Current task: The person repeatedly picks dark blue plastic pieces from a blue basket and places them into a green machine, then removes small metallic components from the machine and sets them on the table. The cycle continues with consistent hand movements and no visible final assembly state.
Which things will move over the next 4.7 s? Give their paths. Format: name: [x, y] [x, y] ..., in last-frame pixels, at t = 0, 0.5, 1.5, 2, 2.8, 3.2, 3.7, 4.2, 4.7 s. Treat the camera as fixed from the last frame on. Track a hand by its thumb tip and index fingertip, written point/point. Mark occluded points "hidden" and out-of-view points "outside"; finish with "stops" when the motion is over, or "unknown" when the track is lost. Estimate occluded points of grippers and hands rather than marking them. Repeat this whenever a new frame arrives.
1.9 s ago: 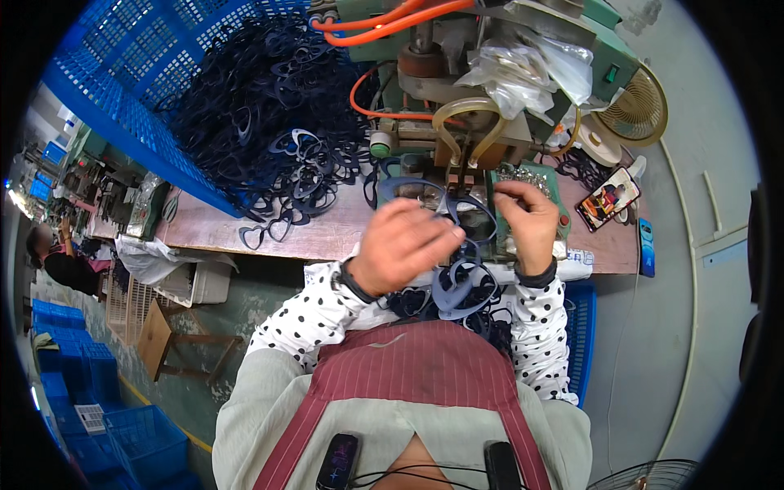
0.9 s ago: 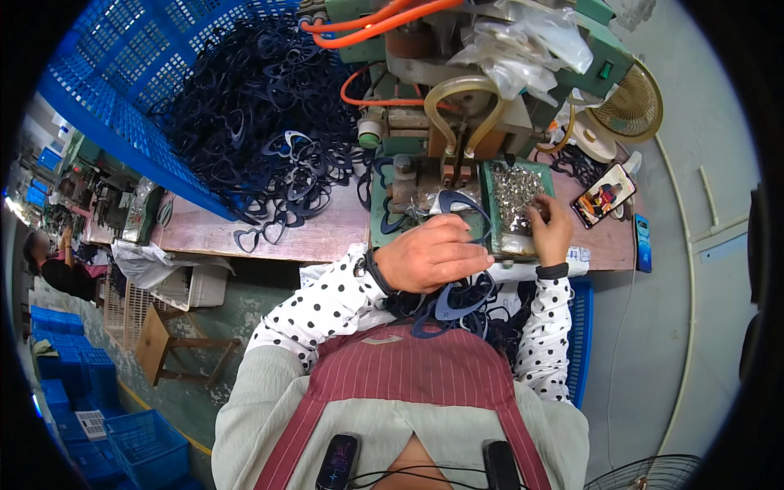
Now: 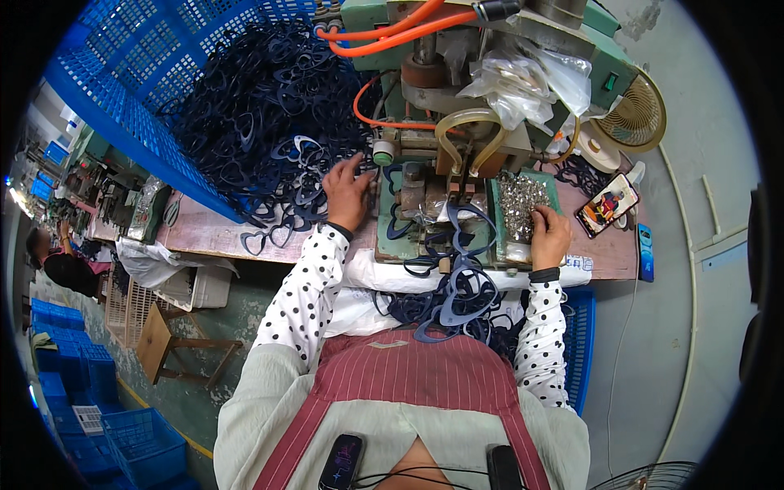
navy heart-shaped glasses frame: hidden [415, 235] [468, 261] [468, 266] [468, 266] [468, 266] hidden hidden hidden
navy heart-shaped glasses frame: hidden hidden hidden hidden [348, 178] [428, 246] [462, 290] [467, 262] [466, 264]
left hand: [366, 189]/[372, 176] [424, 234]/[442, 224] [462, 274]/[490, 266] [461, 282]/[486, 266] [354, 206]/[358, 194] [436, 252]/[453, 243] [467, 301]/[483, 286] [465, 280]/[490, 268] [427, 301]/[426, 271]
right hand: [536, 213]/[538, 208] [505, 200]/[503, 190] [537, 207]/[548, 196] [535, 220]/[538, 220] [535, 213]/[537, 211] [489, 209]/[487, 196] [459, 198]/[481, 174] [531, 217]/[540, 207] [532, 212]/[535, 211]

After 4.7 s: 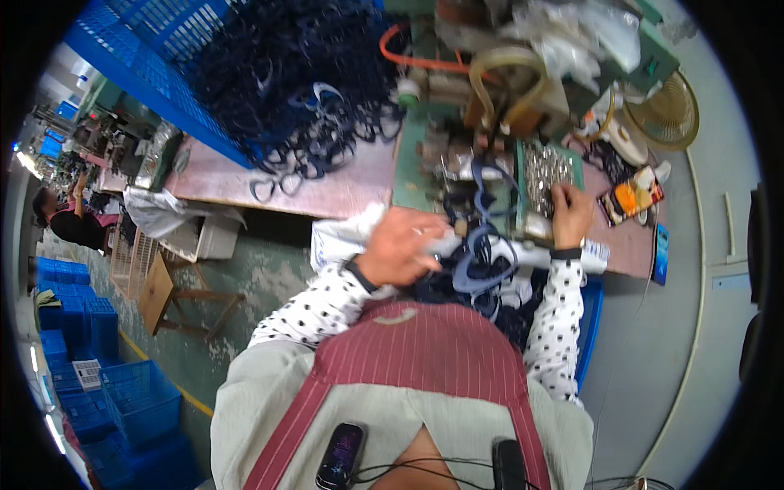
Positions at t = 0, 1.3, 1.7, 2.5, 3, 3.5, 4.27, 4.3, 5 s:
navy heart-shaped glasses frame: hidden [331, 112] [426, 219] [485, 224] [455, 229] [455, 229] hidden hidden hidden
navy heart-shaped glasses frame: hidden hidden hidden hidden hidden hidden [416, 193] [435, 210] [483, 230]
left hand: [440, 263]/[442, 231] [329, 113]/[338, 101] [433, 218]/[457, 203] [482, 241]/[514, 228] [354, 110]/[352, 104] [360, 135]/[366, 131] [420, 177]/[433, 169] [443, 202]/[464, 196] [483, 237]/[513, 223]
right hand: [555, 188]/[558, 188] [497, 170]/[511, 150] [482, 161]/[508, 136] [553, 192]/[559, 194] [555, 191]/[558, 186] [551, 185]/[553, 180] [483, 159]/[509, 138] [483, 159]/[510, 137] [561, 167]/[578, 157]

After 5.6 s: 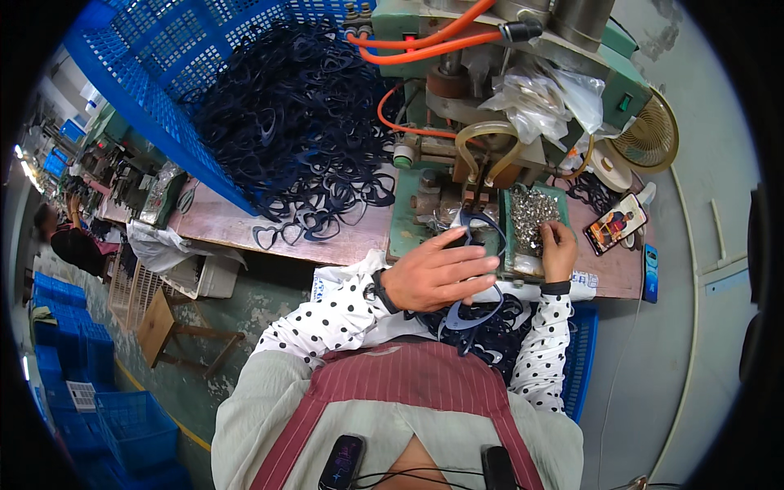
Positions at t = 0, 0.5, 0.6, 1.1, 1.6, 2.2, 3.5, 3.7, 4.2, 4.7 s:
navy heart-shaped glasses frame: hidden hidden hidden [371, 189] [399, 224] [394, 158] [385, 362] [347, 377] [337, 344] [418, 278]
bunch of navy glasses frames: [480, 328] [480, 328] [480, 328] [480, 328] [480, 328] [480, 328] [486, 330] [486, 343] hidden hidden
white woven sack: [394, 316] [394, 316] [394, 316] [394, 316] [394, 316] [394, 316] [394, 316] [401, 313] [436, 313] [436, 313]
left hand: [471, 294]/[492, 278] [371, 178]/[375, 169] [375, 176]/[377, 171] [372, 173]/[376, 171] [402, 217]/[411, 199] [411, 168]/[420, 149] [375, 365]/[380, 360] [341, 378]/[354, 376] [339, 345]/[343, 345] [422, 279]/[443, 268]
right hand: [546, 227]/[546, 223] [555, 226]/[557, 223] [557, 228]/[557, 222] [521, 217]/[519, 207] [474, 206]/[494, 186] [469, 207]/[491, 186] [378, 320]/[376, 309] [414, 334]/[409, 317] [530, 332]/[533, 330] [528, 232]/[543, 231]

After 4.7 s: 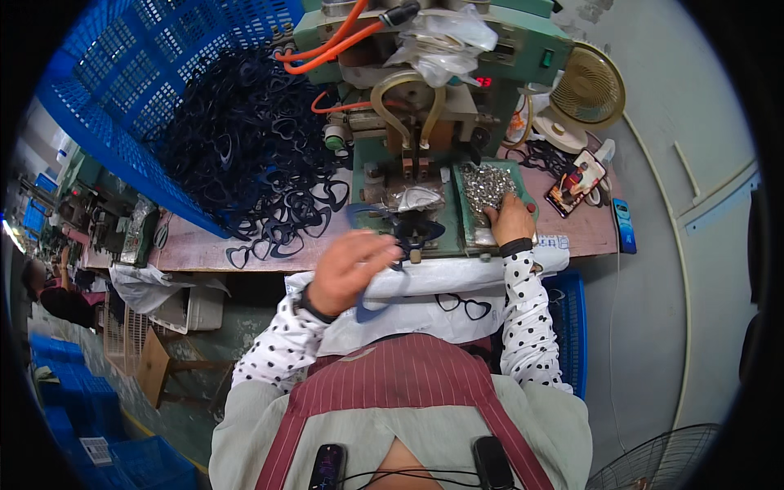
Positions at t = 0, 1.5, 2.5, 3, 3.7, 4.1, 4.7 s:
navy heart-shaped glasses frame: [375, 263] [424, 251] [424, 251] hidden hidden hidden hidden
navy heart-shaped glasses frame: hidden hidden [353, 216] [427, 244] stops
left hand: [380, 265]/[397, 250] [301, 206]/[307, 198] [349, 206]/[350, 194] [433, 260]/[447, 242] [397, 252]/[405, 238] [303, 197]/[300, 204] [334, 204]/[335, 199]
right hand: [489, 208]/[503, 204] [502, 201]/[503, 195] [423, 195]/[435, 177] [493, 178]/[505, 161] [506, 199]/[508, 198] [503, 200]/[504, 198] [452, 191]/[448, 181]

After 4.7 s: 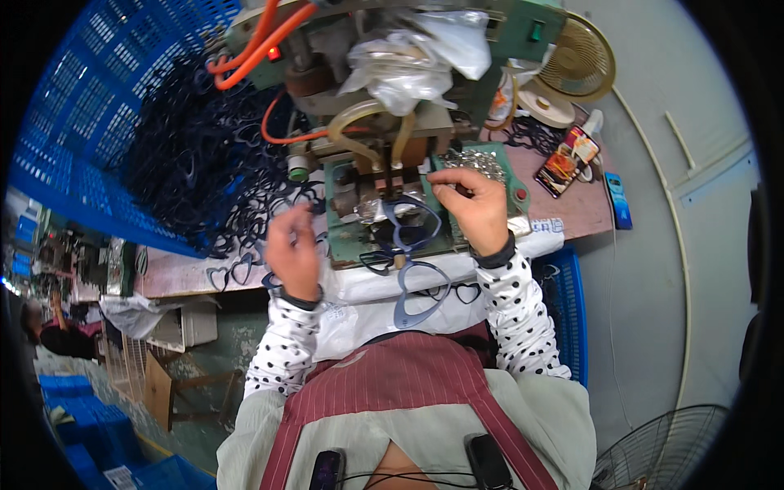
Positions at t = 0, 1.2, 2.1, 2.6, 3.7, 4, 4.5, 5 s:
navy heart-shaped glasses frame: [282, 255] [416, 257] [406, 262] [406, 262] hidden hidden hidden hidden
navy heart-shaped glasses frame: [286, 260] [286, 260] [294, 244] [294, 236] [293, 154] [392, 266] [414, 258] [417, 255]
left hand: [306, 216]/[306, 210] [413, 272]/[441, 254] [276, 245]/[275, 256] [282, 226]/[281, 235] [296, 162]/[308, 154] [395, 268]/[409, 252] [416, 264]/[431, 250] [336, 253]/[339, 242]
right hand: [436, 189]/[430, 177] [486, 196]/[494, 190] [486, 187]/[488, 186] [473, 176]/[474, 168] [398, 192]/[419, 161] [406, 190]/[427, 156] [491, 201]/[499, 192] [493, 182]/[495, 179]

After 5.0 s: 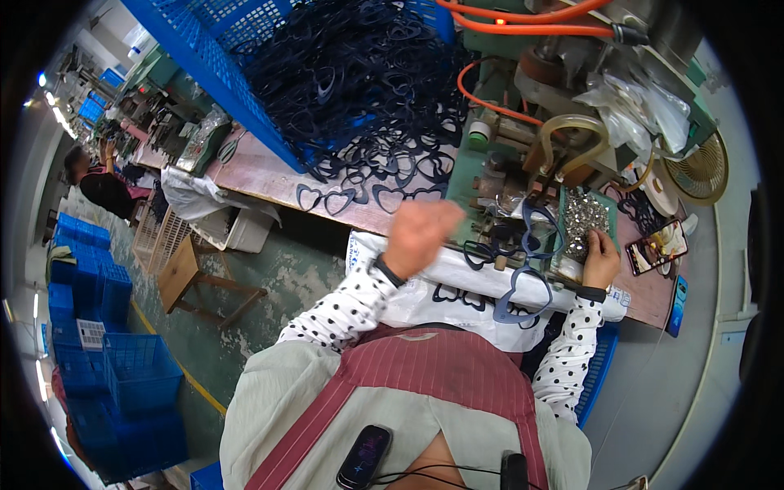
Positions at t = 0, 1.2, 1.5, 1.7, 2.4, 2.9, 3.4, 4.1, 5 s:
navy heart-shaped glasses frame: [325, 198] [435, 162] [489, 233] [530, 267] [531, 264] [531, 264] [531, 264] [531, 264] hidden
navy heart-shaped glasses frame: hidden hidden hidden hidden hidden hidden hidden [374, 161] [513, 266]
left hand: [448, 227]/[458, 218] [432, 159]/[431, 150] [494, 235]/[507, 217] [522, 283]/[546, 268] [505, 266]/[530, 255] [380, 160]/[368, 166] [377, 156]/[369, 157] [371, 138]/[375, 136] [518, 277]/[545, 267]
right hand: [594, 233]/[595, 232] [541, 214]/[562, 196] [533, 200]/[559, 179] [564, 201]/[586, 184] [578, 233]/[586, 229] [584, 230]/[587, 228] [580, 220]/[583, 218] [531, 200]/[552, 184] [593, 239]/[604, 231]

